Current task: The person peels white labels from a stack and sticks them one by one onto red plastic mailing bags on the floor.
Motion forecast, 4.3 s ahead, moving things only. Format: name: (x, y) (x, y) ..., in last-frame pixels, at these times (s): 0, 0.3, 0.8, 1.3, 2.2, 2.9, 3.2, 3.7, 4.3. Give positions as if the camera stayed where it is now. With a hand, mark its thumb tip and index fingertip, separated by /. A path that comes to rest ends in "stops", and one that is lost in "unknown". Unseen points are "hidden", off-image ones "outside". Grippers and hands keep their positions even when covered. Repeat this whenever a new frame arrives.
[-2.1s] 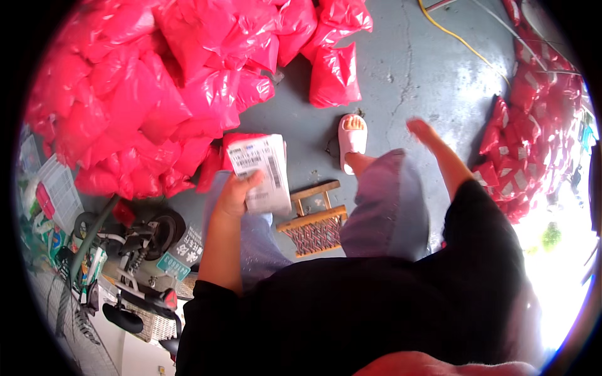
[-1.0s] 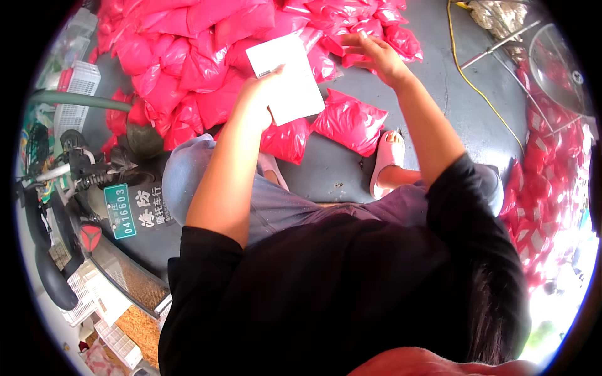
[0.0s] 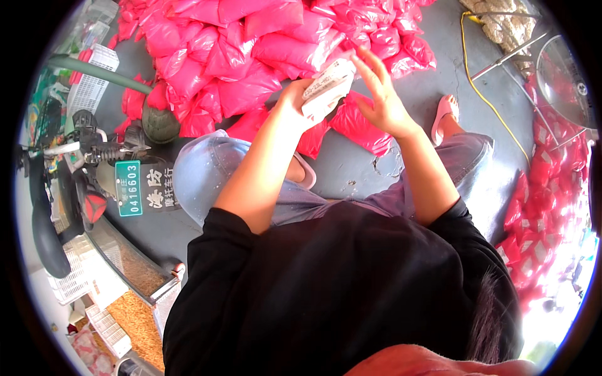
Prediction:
stack of white shipping labels: (327, 90) (357, 82) (333, 97) (324, 98) (325, 120) (331, 125) (333, 124) (322, 117) (310, 114)
red plastic mailing bag: (361, 126) (361, 126) (361, 126) (361, 126) (361, 126) (361, 126) (361, 126) (361, 126) (345, 137)
left hand: (319, 76)/(340, 79) (323, 80)/(324, 110) (330, 100)/(327, 95) (309, 104)/(312, 109) (329, 118)/(322, 81) (342, 132)/(343, 127) (345, 130)/(339, 131) (318, 161)/(313, 148) (303, 134)/(299, 139)
right hand: (356, 103)/(351, 61) (360, 79)/(359, 73) (341, 85)/(349, 79) (349, 88)/(347, 89) (356, 117)/(353, 103) (348, 126)/(353, 123) (354, 124)/(358, 123) (380, 122)/(384, 119) (357, 118)/(371, 104)

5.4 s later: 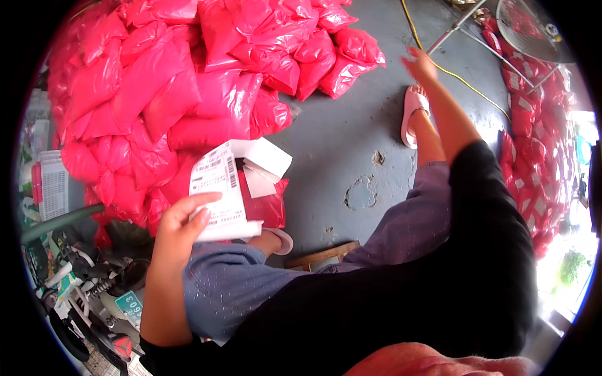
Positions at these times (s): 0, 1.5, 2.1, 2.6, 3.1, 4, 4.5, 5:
stack of white shipping labels: (226, 188) (292, 203) (297, 203) (300, 197) (302, 185) (267, 184) (275, 162) (282, 196)
red plastic mailing bag: (360, 46) (360, 46) (360, 46) (360, 46) (360, 46) (325, 151) (385, 118) hidden
left hand: (208, 211)/(217, 196) (300, 209)/(262, 168) (316, 204)/(309, 185) (317, 199)/(317, 204) (312, 183)/(310, 197) (263, 196)/(258, 207) (252, 183)/(260, 179) (270, 206)/(288, 177)
right hand: (408, 60)/(415, 50) (318, 221)/(319, 218) (317, 196)/(321, 185) (338, 161)/(339, 158) (335, 163)/(334, 160) (313, 137)/(332, 121) (411, 106)/(410, 111) (486, 138)/(483, 140)

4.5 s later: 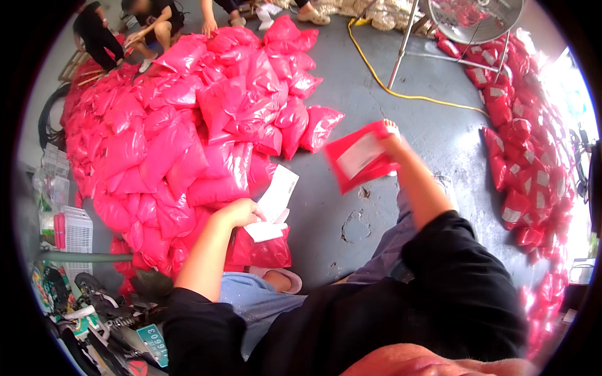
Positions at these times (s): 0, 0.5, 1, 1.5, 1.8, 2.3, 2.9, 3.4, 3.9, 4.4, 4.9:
stack of white shipping labels: (273, 205) (273, 220) (291, 214) (314, 190) (327, 183) (341, 182) (337, 197) (300, 209) (309, 173) (305, 179) (316, 199)
red plastic mailing bag: (320, 127) (320, 127) (331, 125) (366, 155) (365, 144) (365, 144) (365, 144) (365, 144) hidden hidden hidden
red plastic mailing bag: (293, 125) (293, 125) (293, 125) (293, 125) (293, 125) (293, 125) (293, 125) (293, 125) (293, 125) (299, 127) (371, 163)
left hand: (257, 222)/(263, 220) (265, 229)/(275, 205) (285, 229)/(280, 195) (319, 188)/(315, 172) (330, 176)/(331, 168) (348, 174)/(346, 176) (336, 183)/(339, 198) (294, 205)/(297, 223) (318, 201)/(320, 187) (295, 201)/(301, 194) (308, 213)/(316, 198)
right hand: (379, 138)/(382, 143) (460, 140)/(458, 143) (325, 145)/(329, 142) (370, 152)/(383, 141) (354, 144)/(356, 137) (352, 162)/(355, 162) (372, 142)/(374, 136) (375, 140)/(389, 131) (497, 125)/(493, 121) (306, 127)/(303, 121) (392, 162)/(396, 149)

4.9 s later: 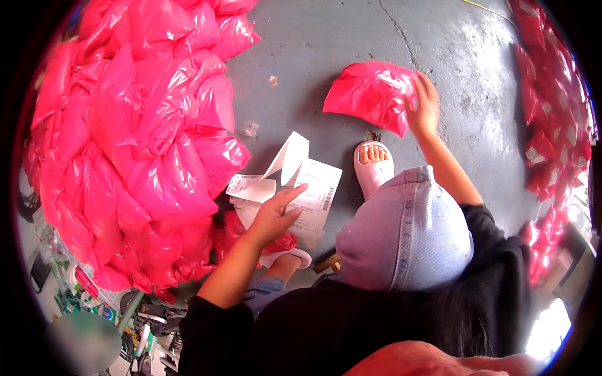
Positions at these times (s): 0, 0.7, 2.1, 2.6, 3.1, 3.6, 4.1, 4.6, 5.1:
stack of white shipping labels: (303, 188) (327, 162) (280, 198) (274, 187) (272, 187) (282, 207) (282, 206) (305, 189) (321, 166)
red plastic mailing bag: (373, 95) (373, 97) (369, 95) (398, 91) hidden hidden hidden hidden hidden
red plastic mailing bag: (179, 89) (179, 89) (179, 89) (179, 89) (179, 89) (179, 89) (178, 89) (361, 76) (359, 74)
left hand: (298, 213)/(303, 186) (322, 178)/(304, 130) (298, 213)/(297, 227) (270, 207)/(265, 210) (279, 219)/(295, 209) (297, 234)/(314, 223) (304, 233)/(320, 223) (309, 197)/(323, 185) (320, 168)/(304, 134)
right hand: (406, 96)/(412, 78) (351, 112)/(343, 93) (353, 108)/(361, 81) (436, 76)/(437, 70) (416, 16)/(407, 18) (317, 4)/(308, 12) (201, 80)/(213, 90) (338, 62)/(337, 64) (336, 138)/(337, 132)

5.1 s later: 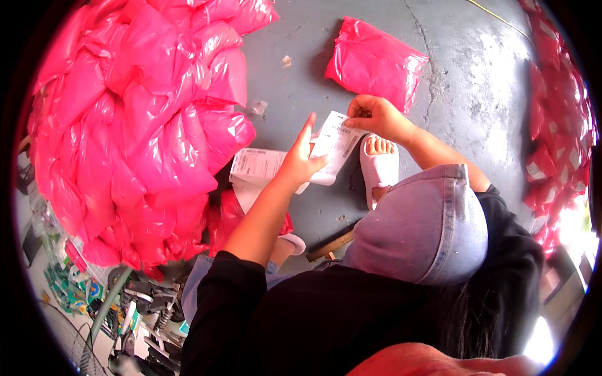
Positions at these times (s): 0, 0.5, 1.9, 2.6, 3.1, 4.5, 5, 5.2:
stack of white shipping labels: (329, 150) (341, 136) (279, 183) (248, 186) (272, 206) (341, 162) (350, 153) (342, 154)
red plastic mailing bag: hidden hidden hidden (140, 108) (146, 98) (382, 89) stops
left hand: (328, 153)/(315, 116) (342, 122)/(343, 129) (301, 179)/(303, 198) (263, 230)/(279, 222) (286, 229)/(297, 217) (341, 142)/(339, 136) (355, 128)/(354, 149) (344, 137)/(360, 160)
right hand: (348, 124)/(350, 118) (358, 109)/(362, 101) (363, 71)/(380, 44) unknown

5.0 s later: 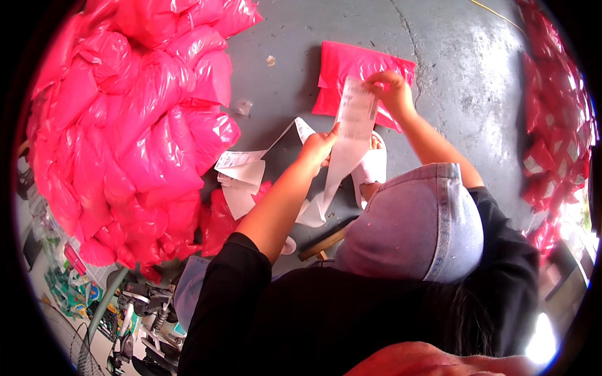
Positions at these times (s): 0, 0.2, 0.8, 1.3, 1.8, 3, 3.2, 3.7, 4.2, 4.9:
stack of white shipping labels: (334, 150) (328, 152) (275, 193) (245, 196) (244, 220) (279, 183) (294, 172) (324, 145) (344, 127) (307, 167)
red plastic mailing bag: (365, 83) (365, 83) (365, 83) (550, 59) hidden hidden hidden hidden hidden hidden
red plastic mailing bag: (152, 92) (152, 92) (152, 92) (152, 92) (144, 108) (373, 70) stops
left hand: (339, 125)/(339, 146) (330, 134)/(347, 157) (277, 206)/(270, 222) (248, 244)/(254, 234) (241, 254)/(248, 244) (276, 205)/(289, 192) (299, 169)/(311, 153) (327, 133)/(321, 109) (345, 112)/(345, 120) (318, 149)/(327, 166)
right hand: (365, 88)/(368, 83) (375, 65)/(379, 60) (366, 68)/(382, 46) (556, 85)/(553, 77) (180, 92)/(165, 75) (349, 65)/(359, 41) (351, 75)/(355, 53) (348, 118)/(350, 108) (363, 93)/(368, 88) (378, 55)/(387, 38)

